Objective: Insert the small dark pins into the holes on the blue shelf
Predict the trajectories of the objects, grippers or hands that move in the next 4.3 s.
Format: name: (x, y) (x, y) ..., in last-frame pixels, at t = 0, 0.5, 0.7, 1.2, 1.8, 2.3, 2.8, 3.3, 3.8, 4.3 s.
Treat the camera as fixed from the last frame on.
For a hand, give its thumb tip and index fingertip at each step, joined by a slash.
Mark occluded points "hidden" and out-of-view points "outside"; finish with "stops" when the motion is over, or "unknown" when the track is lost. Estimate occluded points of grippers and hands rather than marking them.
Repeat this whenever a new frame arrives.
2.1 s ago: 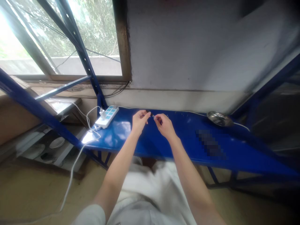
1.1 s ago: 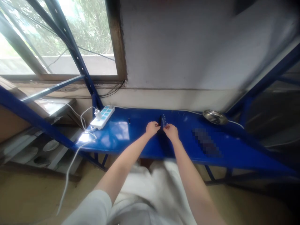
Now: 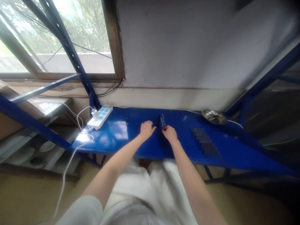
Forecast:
small black cap: (127, 119) (129, 119) (129, 119) (143, 112) (144, 118) (145, 118) (145, 118) (136, 113) (157, 126) (157, 130)
small clear-bodied pin: (127, 122) (130, 123) (131, 123) (148, 112) (149, 118) (149, 119) (149, 120) (153, 114) (169, 126) (164, 131)
left hand: (156, 126)/(153, 125) (130, 118)/(128, 116) (130, 118)/(131, 120) (138, 108)/(142, 110) (140, 114)/(144, 116) (140, 114)/(144, 117) (147, 119)/(146, 116) (140, 113)/(137, 114) (160, 128)/(159, 126) (159, 131)/(157, 132)
right hand: (164, 130)/(164, 130) (161, 128)/(160, 129) (157, 127)/(156, 128) (153, 112)/(149, 122) (151, 116)/(150, 124) (150, 119)/(149, 119) (150, 121)/(148, 119) (154, 119)/(155, 119) (167, 128)/(168, 129) (163, 132)/(164, 132)

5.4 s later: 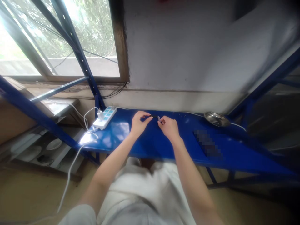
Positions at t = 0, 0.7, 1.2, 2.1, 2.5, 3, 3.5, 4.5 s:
small black cap: hidden hidden hidden hidden hidden (163, 127) (160, 125) (152, 121)
small clear-bodied pin: hidden hidden hidden hidden hidden (166, 128) (166, 129) (160, 123)
small black cap: (149, 116) (143, 115) (146, 117) (136, 122) stops
small clear-bodied pin: (159, 119) (152, 115) (149, 118) hidden hidden hidden (137, 124) (137, 124)
left hand: (152, 118)/(151, 116) (144, 116)/(143, 114) (146, 118)/(145, 116) (137, 124)/(137, 125) (137, 124)/(137, 125) (137, 125)/(135, 125) (159, 132)/(162, 124) (152, 121)/(152, 121)
right hand: (160, 121)/(160, 124) (156, 117)/(155, 120) (149, 119)/(149, 120) (159, 123)/(157, 123) (164, 124)/(163, 124) (171, 131)/(171, 131) (165, 131)/(167, 130) (161, 126)/(160, 128)

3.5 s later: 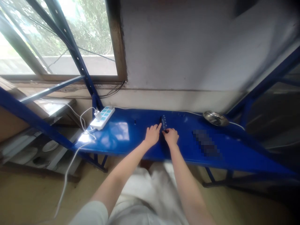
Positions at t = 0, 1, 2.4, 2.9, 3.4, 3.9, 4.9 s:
small black cap: (158, 125) (151, 121) (144, 118) (137, 120) stops
small clear-bodied pin: (165, 129) (158, 123) (145, 121) (137, 123) stops
left hand: (158, 132)/(161, 124) (151, 121)/(151, 121) (143, 117)/(143, 117) (138, 119)/(138, 119) (138, 120)/(138, 119) (138, 121)/(137, 119) (158, 127)/(159, 126)
right hand: (164, 131)/(165, 130) (159, 126)/(159, 128) (154, 128)/(153, 128) (157, 129)/(155, 130) (159, 129)/(157, 130) (162, 129)/(160, 130) (165, 130)/(166, 129)

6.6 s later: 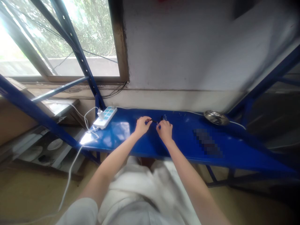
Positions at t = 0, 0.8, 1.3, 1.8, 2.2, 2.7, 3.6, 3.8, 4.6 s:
small black cap: (151, 121) (152, 125) (153, 123) (143, 118) (142, 119) (142, 119) hidden hidden (143, 120)
small clear-bodied pin: (157, 124) (155, 126) (149, 124) (144, 121) (142, 122) (142, 123) hidden hidden (143, 123)
left hand: (151, 122)/(151, 120) (152, 126)/(153, 125) (152, 123)/(153, 123) (143, 118)/(143, 118) (141, 119)/(142, 119) (141, 119)/(142, 118) (146, 119)/(147, 116) (155, 121)/(157, 117) (159, 123)/(160, 123)
right hand: (159, 125)/(158, 127) (157, 126)/(155, 127) (157, 127)/(157, 128) (164, 128)/(163, 130) (165, 129)/(164, 130) (165, 129)/(164, 131) (166, 130)/(165, 131) (165, 130)/(165, 131) (166, 128)/(166, 128)

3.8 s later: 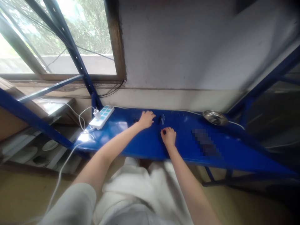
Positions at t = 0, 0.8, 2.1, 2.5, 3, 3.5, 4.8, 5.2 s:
small black cap: (159, 122) (158, 122) (146, 123) (146, 123) (152, 122) (146, 119) (144, 119) (143, 120)
small clear-bodied pin: (163, 122) (163, 122) (153, 123) (154, 125) (155, 124) (145, 122) stops
left hand: (153, 121)/(155, 117) (157, 123)/(158, 123) (146, 124)/(145, 124) (147, 123)/(147, 122) (152, 123)/(153, 122) (145, 119)/(146, 119) (142, 120)/(144, 119) (147, 119)/(150, 114)
right hand: (163, 130)/(163, 132) (164, 129)/(164, 128) (154, 124)/(154, 126) (155, 125)/(155, 127) (155, 124)/(155, 125) (161, 127)/(160, 126) stops

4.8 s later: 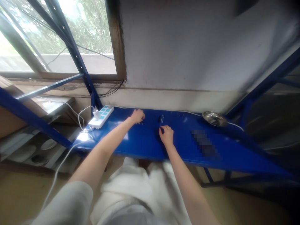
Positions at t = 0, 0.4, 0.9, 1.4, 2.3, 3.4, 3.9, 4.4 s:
small black cap: (159, 119) (159, 119) (159, 120) (159, 120) (148, 131) (145, 129) (149, 130) (153, 130)
small clear-bodied pin: (162, 119) (162, 119) (162, 119) (162, 119) (162, 121) (151, 126) (154, 129) hidden
left hand: (142, 120)/(143, 119) (146, 119)/(149, 114) (158, 124)/(161, 115) (158, 123)/(159, 122) (148, 132)/(148, 131) (144, 129)/(144, 128) (148, 131)/(148, 129) (153, 131)/(154, 130)

